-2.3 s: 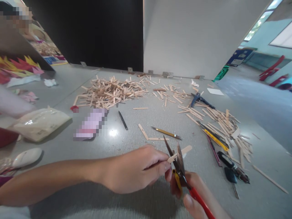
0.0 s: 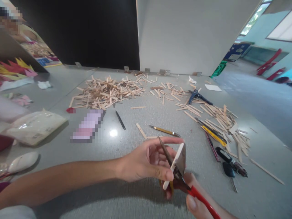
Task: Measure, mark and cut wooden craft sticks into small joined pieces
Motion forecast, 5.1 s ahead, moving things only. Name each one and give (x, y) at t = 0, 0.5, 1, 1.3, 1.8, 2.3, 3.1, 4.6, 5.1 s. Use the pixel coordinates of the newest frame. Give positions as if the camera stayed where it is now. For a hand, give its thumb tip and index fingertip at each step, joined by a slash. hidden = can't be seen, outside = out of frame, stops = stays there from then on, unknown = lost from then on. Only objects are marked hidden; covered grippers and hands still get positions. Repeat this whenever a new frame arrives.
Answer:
scissors with red and yellow handles: (180, 179) (180, 180) (180, 180) (179, 179) (178, 179) (179, 178) (179, 178) (178, 176) (181, 173)
left hand: (178, 183)/(184, 143) (179, 186)/(181, 144) (181, 185)/(179, 144) (181, 186)/(178, 145) (179, 187)/(182, 148) (179, 183)/(180, 146) (180, 182)/(178, 145) (177, 176)/(173, 144) (181, 173)/(170, 183)
right hand: (185, 202)/(163, 183) (184, 203)/(162, 183) (188, 204)/(159, 190) (180, 188)/(160, 184) (193, 197)/(158, 194) (187, 184)/(156, 185) (180, 182)/(157, 179) (176, 175)/(167, 201) (181, 182)/(168, 181)

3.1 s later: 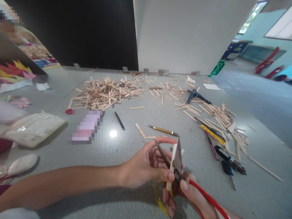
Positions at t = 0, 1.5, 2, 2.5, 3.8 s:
scissors with red and yellow handles: (177, 177) (177, 175) (180, 172) (182, 173) (184, 173)
marked wooden craft stick: (172, 166) (171, 165) (174, 159) (166, 142) (163, 138)
left hand: (178, 181)/(177, 145) (175, 175)/(172, 144) (179, 172)/(169, 182) (175, 154)/(166, 168) (164, 151)/(161, 166)
right hand: (179, 181)/(156, 179) (175, 175)/(167, 200) (180, 181)/(168, 181) (179, 187)/(171, 176) (176, 186)/(188, 195)

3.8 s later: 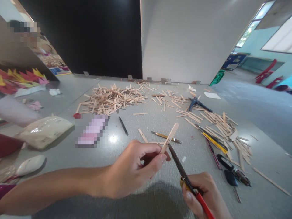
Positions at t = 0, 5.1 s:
marked wooden craft stick: (166, 144) (155, 145)
left hand: (167, 155)/(164, 170) (149, 150)/(144, 159)

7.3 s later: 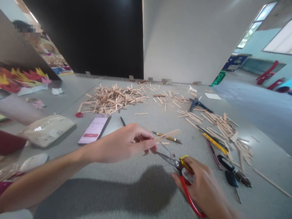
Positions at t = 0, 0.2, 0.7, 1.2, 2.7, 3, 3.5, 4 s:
scissors with red and yellow handles: (180, 167) (180, 164) (181, 160) (208, 157) (200, 154) stops
marked wooden craft stick: (161, 138) (159, 127) (154, 119) (155, 137) (152, 142) (161, 162) (153, 151) (152, 142)
slim gold craft knife: (168, 137) (168, 137) (168, 137) (168, 137) (163, 137) (159, 144) (165, 144) (176, 158)
left hand: (157, 143)/(154, 157) (157, 135)/(154, 147) (155, 126)/(155, 134) (156, 135)/(149, 137) (151, 146)/(154, 133) (162, 150)/(164, 138) (157, 150)/(162, 152) (158, 143)/(156, 150)
right hand: (172, 170)/(178, 169) (174, 166)/(181, 170) (181, 162)/(182, 159) (218, 160)/(204, 160) (159, 143)/(162, 145) (155, 146)/(157, 147) (159, 147)/(162, 144) (165, 154)/(168, 160)

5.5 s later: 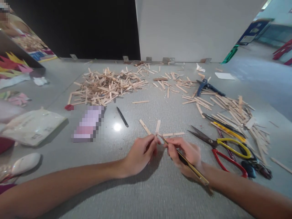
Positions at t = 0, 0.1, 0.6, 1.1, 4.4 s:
slim gold craft knife: (184, 159) (184, 159) (186, 158) (186, 161) (177, 171)
left hand: (159, 138)/(158, 149) (159, 139)/(159, 149) (159, 140)/(159, 151) (159, 142)/(159, 152) (161, 143)/(155, 155)
right hand: (168, 146)/(163, 146) (168, 145)/(164, 146) (169, 143)/(166, 149) (170, 144)/(165, 151) (163, 146)/(168, 164)

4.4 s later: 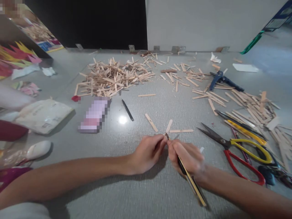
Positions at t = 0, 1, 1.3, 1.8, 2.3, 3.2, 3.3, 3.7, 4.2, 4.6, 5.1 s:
marked wooden craft stick: (167, 132) (169, 135) (168, 134) (168, 132) (162, 133) (168, 135) (168, 135) (167, 135) (163, 127) (166, 130) (169, 126)
slim gold craft knife: (185, 170) (182, 175) (196, 166) (201, 151) (204, 153) (180, 142) (186, 132) (202, 124) (186, 141) (191, 132) (181, 137)
left hand: (167, 140)/(161, 152) (166, 145)/(161, 156) (167, 143)/(162, 154) (168, 139)/(164, 154) (164, 136)/(165, 151) (170, 146)/(173, 159) (170, 146)/(174, 158) (168, 142)/(172, 156) (162, 134)/(156, 151) (165, 130)/(156, 138) (177, 134)/(173, 137)
right hand: (170, 144)/(174, 162) (170, 149)/(175, 170) (172, 141)/(174, 160) (174, 128)/(174, 149) (180, 126)/(177, 148) (180, 134)/(174, 137) (180, 130)/(178, 137) (197, 124)/(188, 117) (198, 149)/(178, 135) (188, 131)/(176, 120) (173, 135)/(174, 147)

